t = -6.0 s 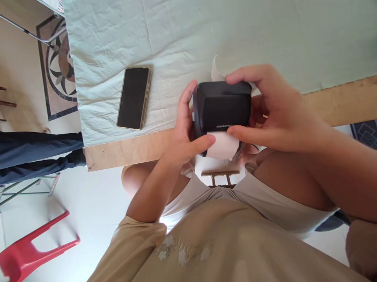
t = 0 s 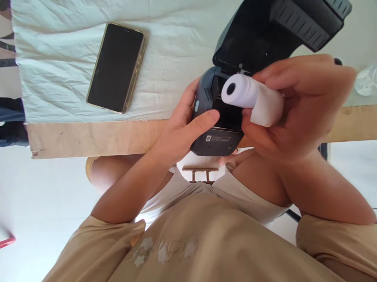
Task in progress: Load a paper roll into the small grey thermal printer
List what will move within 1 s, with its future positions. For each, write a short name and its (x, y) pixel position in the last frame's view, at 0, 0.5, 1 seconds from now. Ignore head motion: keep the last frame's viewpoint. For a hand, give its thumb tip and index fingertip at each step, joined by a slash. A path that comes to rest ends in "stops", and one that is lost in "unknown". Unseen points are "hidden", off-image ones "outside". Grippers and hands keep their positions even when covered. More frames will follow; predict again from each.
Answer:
white paper roll with narrow core: (252, 97) (227, 113) (227, 120)
left hand: (213, 100)/(214, 78) (192, 88)/(203, 81) (215, 121)/(204, 71)
right hand: (244, 108)/(250, 89) (216, 131)/(240, 131) (295, 82)/(271, 44)

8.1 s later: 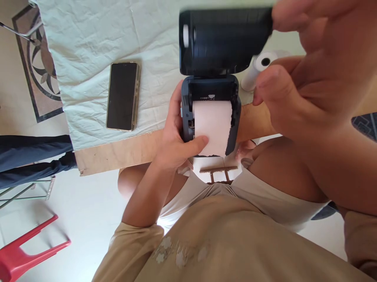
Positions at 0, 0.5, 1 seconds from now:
small grey thermal printer: (211, 114) (209, 107) (210, 106)
white paper roll with wide black core: (213, 122) (213, 131) (213, 141)

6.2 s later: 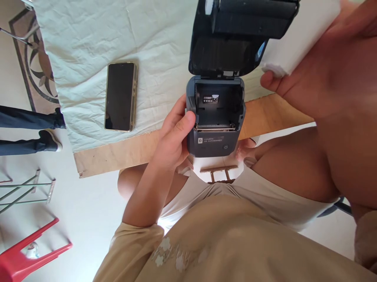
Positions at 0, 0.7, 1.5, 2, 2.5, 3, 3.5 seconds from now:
white paper roll with wide black core: (302, 35) (315, 25) stops
white paper roll with narrow core: hidden (268, 69) (291, 40) (232, 96) (222, 100) (216, 121) (217, 123)
left hand: (193, 90)/(204, 91) (179, 97)/(207, 97) (187, 92)/(209, 92) (194, 91)/(207, 92) (187, 93)/(204, 95) unknown
right hand: (303, 23)/(253, 10) (247, 66)/(248, 53) (257, 61)/outside (227, 102)/(218, 91) (223, 105)/(231, 102) (234, 130)/(231, 141) (246, 89)/(252, 25)

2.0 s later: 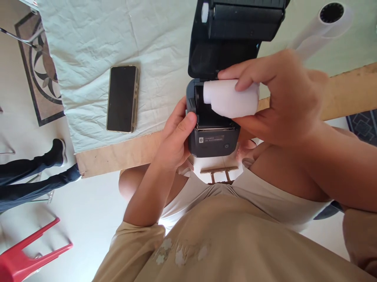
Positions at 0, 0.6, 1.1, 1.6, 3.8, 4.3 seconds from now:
white paper roll with narrow core: (231, 98) (221, 102) (215, 122) (216, 124) (216, 144) (216, 147)
right hand: (226, 104)/(217, 94) (222, 107)/(229, 104) (233, 131)/(230, 142) (243, 92)/(249, 32) (216, 129)/(209, 79) (221, 111)/(211, 82)

